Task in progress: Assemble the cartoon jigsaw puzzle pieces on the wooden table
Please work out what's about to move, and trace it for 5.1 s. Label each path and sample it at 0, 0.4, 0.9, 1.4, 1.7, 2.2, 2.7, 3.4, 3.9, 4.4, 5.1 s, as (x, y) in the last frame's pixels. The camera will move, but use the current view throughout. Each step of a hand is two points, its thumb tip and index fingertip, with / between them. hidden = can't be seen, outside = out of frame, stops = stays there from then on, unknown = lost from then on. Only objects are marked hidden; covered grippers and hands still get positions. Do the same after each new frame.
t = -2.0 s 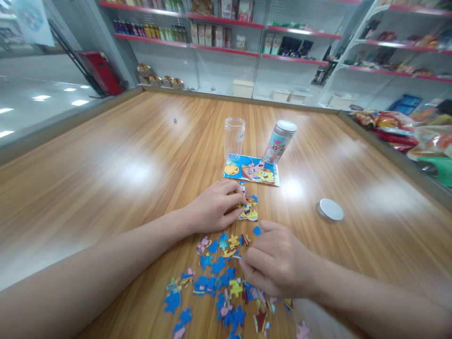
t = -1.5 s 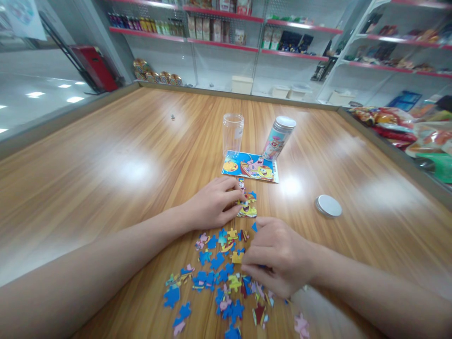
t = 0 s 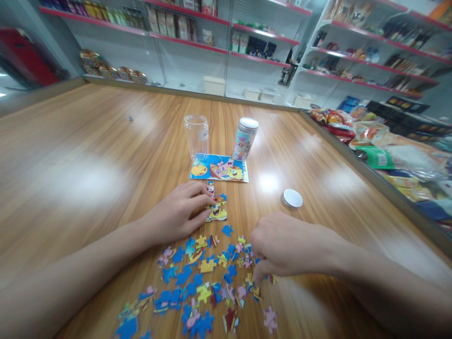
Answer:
blue puzzle piece: (227, 230) (227, 230) (227, 230) (227, 230) (227, 230) (225, 233) (223, 237) (216, 246) (212, 245) (210, 246) (206, 244)
red and yellow striped puzzle piece: (213, 241) (213, 241) (213, 241) (213, 243) (213, 243) (215, 243) (215, 243) (209, 250) stops
right hand: (255, 281)/(270, 259) (255, 274)/(271, 257) (227, 240)/(230, 242) (224, 244)/(236, 250) (221, 247)/(225, 251) (227, 230)/(229, 234) (232, 237)/(243, 244) (227, 244)/(238, 253) (221, 241)/(227, 249) (233, 238)/(219, 248) (234, 256)/(218, 266)

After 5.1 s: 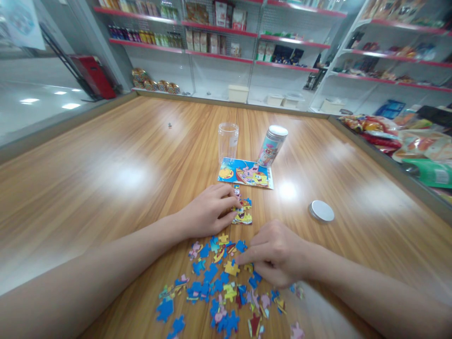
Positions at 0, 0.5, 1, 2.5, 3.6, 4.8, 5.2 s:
lemon-yellow puzzle piece: (230, 292) (230, 292) (230, 292) (230, 292) (232, 288) (262, 197) (258, 201)
golden-yellow puzzle piece: (232, 268) (233, 270) (230, 285) (233, 252) stops
right hand: (258, 262)/(241, 269) (242, 276)/(234, 267) (249, 275)/(238, 277) (240, 252)/(246, 257) (233, 299)/(242, 286) (262, 202)/(258, 195) (260, 201)/(262, 202)

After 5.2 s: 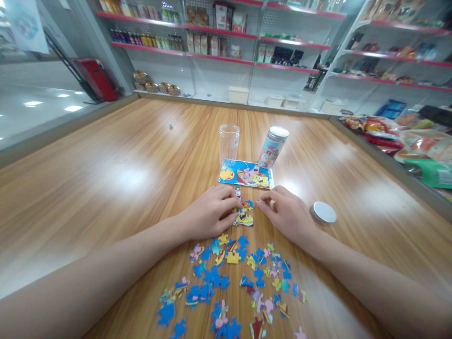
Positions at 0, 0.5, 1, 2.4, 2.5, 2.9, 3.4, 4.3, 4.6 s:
lemon-yellow puzzle piece: (259, 202) (251, 211) (248, 215) (249, 212) (251, 213) (250, 214) hidden hidden hidden
left hand: (236, 214)/(244, 210) (237, 216)/(244, 210) (236, 217)/(244, 210) (235, 223)/(251, 217) (235, 222)/(250, 216) (237, 222)/(251, 208) (236, 223)/(250, 215) (236, 223)/(248, 214) (237, 213)/(244, 199)
right hand: (262, 203)/(263, 204) (256, 207)/(252, 208) (257, 221)/(250, 217) (257, 217)/(253, 213) (258, 216)/(254, 211) (257, 215)/(251, 215) (264, 207)/(259, 203) (263, 219)/(253, 216) (259, 216)/(253, 209)

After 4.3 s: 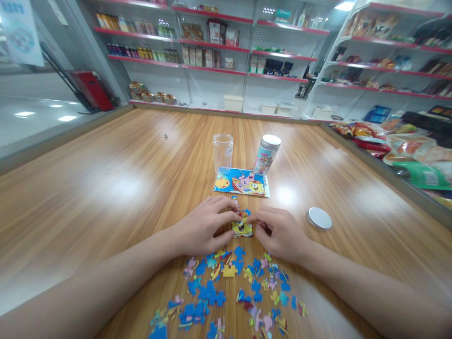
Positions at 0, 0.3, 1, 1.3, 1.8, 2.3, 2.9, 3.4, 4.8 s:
left hand: (233, 233)/(244, 223) (233, 223)/(240, 207) (234, 227)/(240, 218) (234, 227)/(241, 215) (232, 226)/(243, 216) (232, 224)/(243, 219) (231, 226)/(241, 226) (233, 227)/(239, 229) (232, 218)/(239, 218)
right hand: (259, 227)/(249, 225) (256, 225)/(249, 218) (246, 240)/(241, 220) (245, 241)/(241, 220) (245, 239)/(241, 219) (245, 239)/(243, 220) (242, 239)/(241, 220) (244, 238)/(243, 220) (247, 234)/(252, 228)

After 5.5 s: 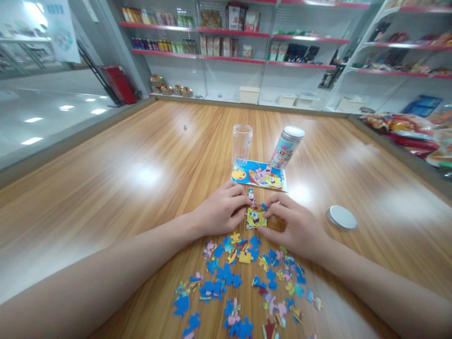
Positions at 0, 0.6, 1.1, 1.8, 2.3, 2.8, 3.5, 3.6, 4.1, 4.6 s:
golden-yellow puzzle piece: (245, 257) (245, 257) (245, 257) (245, 257) (245, 257) (245, 257) (245, 266) stops
right hand: (262, 227)/(267, 221) (262, 228)/(266, 220) (261, 229)/(265, 220) (261, 229)/(266, 219) (260, 229)/(266, 219) (262, 232)/(263, 223) (261, 268)/(251, 266) (257, 269)/(249, 259) (253, 266)/(241, 259) (253, 302)/(236, 285)

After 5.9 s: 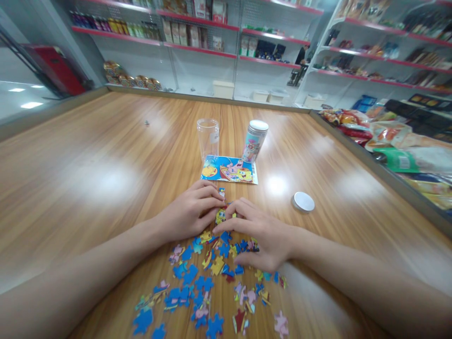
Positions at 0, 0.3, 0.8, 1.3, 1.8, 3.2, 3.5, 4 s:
left hand: (218, 211)/(227, 210) (218, 209)/(228, 209) (193, 185)/(179, 198) (215, 201)/(191, 209) (193, 181)/(192, 175) (195, 197)/(205, 196) (194, 197)/(204, 196) (199, 197)/(207, 197)
right hand: (235, 266)/(216, 233) (236, 338)/(214, 274) (259, 190)/(282, 196) (250, 203)/(271, 202) (248, 202)/(263, 203) (257, 210)/(244, 216) stops

